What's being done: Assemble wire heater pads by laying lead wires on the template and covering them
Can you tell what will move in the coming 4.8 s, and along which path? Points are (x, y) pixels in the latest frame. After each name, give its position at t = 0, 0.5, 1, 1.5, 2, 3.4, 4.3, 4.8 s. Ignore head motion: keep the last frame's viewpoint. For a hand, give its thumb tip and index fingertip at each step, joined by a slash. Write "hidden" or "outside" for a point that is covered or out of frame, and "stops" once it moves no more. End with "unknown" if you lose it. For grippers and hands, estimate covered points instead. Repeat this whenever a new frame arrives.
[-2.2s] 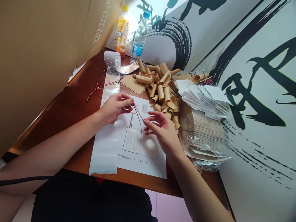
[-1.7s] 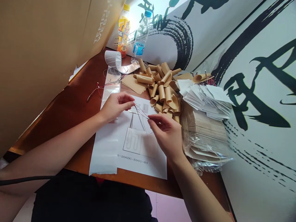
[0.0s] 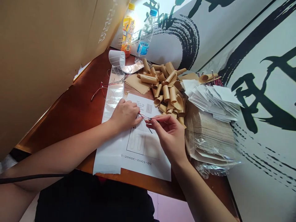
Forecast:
red and black lead wire assembly: (144, 118) (145, 116) (146, 114) (139, 122) (138, 119) (137, 121) stops
left hand: (142, 117)/(138, 116) (141, 116)/(138, 118) (139, 113)/(137, 118) (138, 114)/(138, 114) (132, 111)/(138, 113) (138, 119)/(138, 113) (138, 122)/(138, 113) (137, 122)/(138, 113)
right hand: (152, 119)/(155, 122) (155, 116)/(157, 119) (160, 115)/(163, 117) (144, 125)/(146, 119) (138, 123)/(134, 125) (133, 134)/(131, 137) stops

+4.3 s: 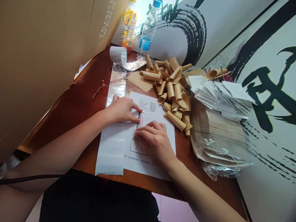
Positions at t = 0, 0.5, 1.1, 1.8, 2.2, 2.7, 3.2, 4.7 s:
right hand: (136, 133)/(134, 136) (135, 134)/(134, 137) (144, 137)/(134, 138) (146, 138)/(136, 137) (142, 133)/(145, 130) (144, 137)/(145, 134) (145, 136)/(145, 135) (151, 131)/(145, 126)

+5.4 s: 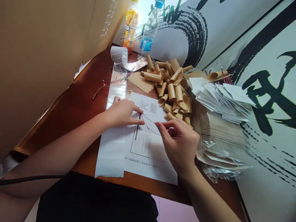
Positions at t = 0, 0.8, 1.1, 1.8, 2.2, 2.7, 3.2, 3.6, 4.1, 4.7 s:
left hand: (146, 123)/(142, 113) (146, 124)/(142, 114) (148, 123)/(142, 114) (148, 122)/(142, 114) (147, 122)/(142, 114) (142, 118)/(142, 114) (143, 117)/(142, 114) (143, 120)/(142, 113) (143, 126)/(142, 113) (142, 131)/(142, 114)
right hand: (157, 122)/(160, 129) (164, 119)/(167, 122) (168, 119)/(167, 117) (159, 134)/(154, 140) (157, 138)/(151, 140) (148, 131)/(142, 130) (145, 136)/(141, 140) (143, 136)/(140, 141) (142, 139)/(139, 141) (140, 143)/(140, 150)

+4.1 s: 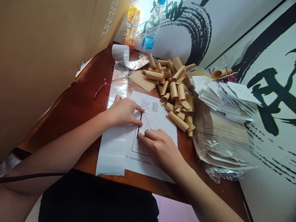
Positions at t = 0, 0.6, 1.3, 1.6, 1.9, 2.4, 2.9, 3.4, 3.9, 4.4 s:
left hand: (144, 125)/(144, 112) (143, 130)/(144, 112) (143, 130)/(144, 112) (145, 130)/(144, 112) (143, 134)/(144, 111) stops
right hand: (143, 137)/(140, 139) (141, 141)/(142, 148) (141, 143)/(141, 150) (142, 143)/(140, 148) (143, 146)/(143, 153) (139, 146)/(140, 153) (137, 153)/(138, 157) (140, 154)/(138, 153) (157, 132)/(151, 129) (159, 132)/(159, 136)

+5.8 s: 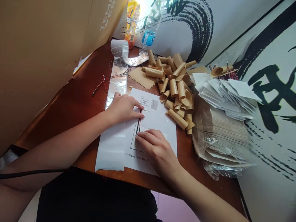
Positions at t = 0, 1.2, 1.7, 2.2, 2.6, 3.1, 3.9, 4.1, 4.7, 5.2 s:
left hand: (146, 116)/(142, 109) (144, 126)/(143, 110) stops
right hand: (141, 139)/(136, 143) (149, 142)/(140, 142) (151, 129)/(145, 129) (152, 128)/(148, 131) (154, 126)/(152, 130) (156, 131)/(155, 130) (154, 128)/(148, 129) (155, 128)/(148, 128) (153, 129)/(147, 128) (156, 130)/(148, 126)

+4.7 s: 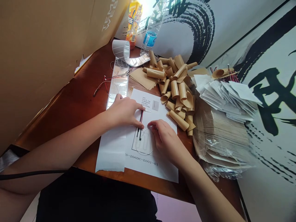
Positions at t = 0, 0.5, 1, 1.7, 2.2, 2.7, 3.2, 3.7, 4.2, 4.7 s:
left hand: (146, 128)/(144, 111) (146, 128)/(144, 111) (146, 128)/(144, 111) (145, 128)/(144, 111) (145, 127)/(144, 111) (145, 127)/(144, 111) (145, 127)/(144, 111) (145, 126)/(144, 111) (144, 136)/(145, 109) (145, 133)/(144, 109)
right hand: (155, 130)/(148, 129) (158, 131)/(150, 127) (155, 132)/(149, 133) (151, 132)/(149, 128) (151, 133)/(148, 134) (149, 134)/(143, 136) (147, 135)/(141, 138) (145, 137)/(140, 138) (146, 137)/(140, 137) (150, 134)/(146, 136)

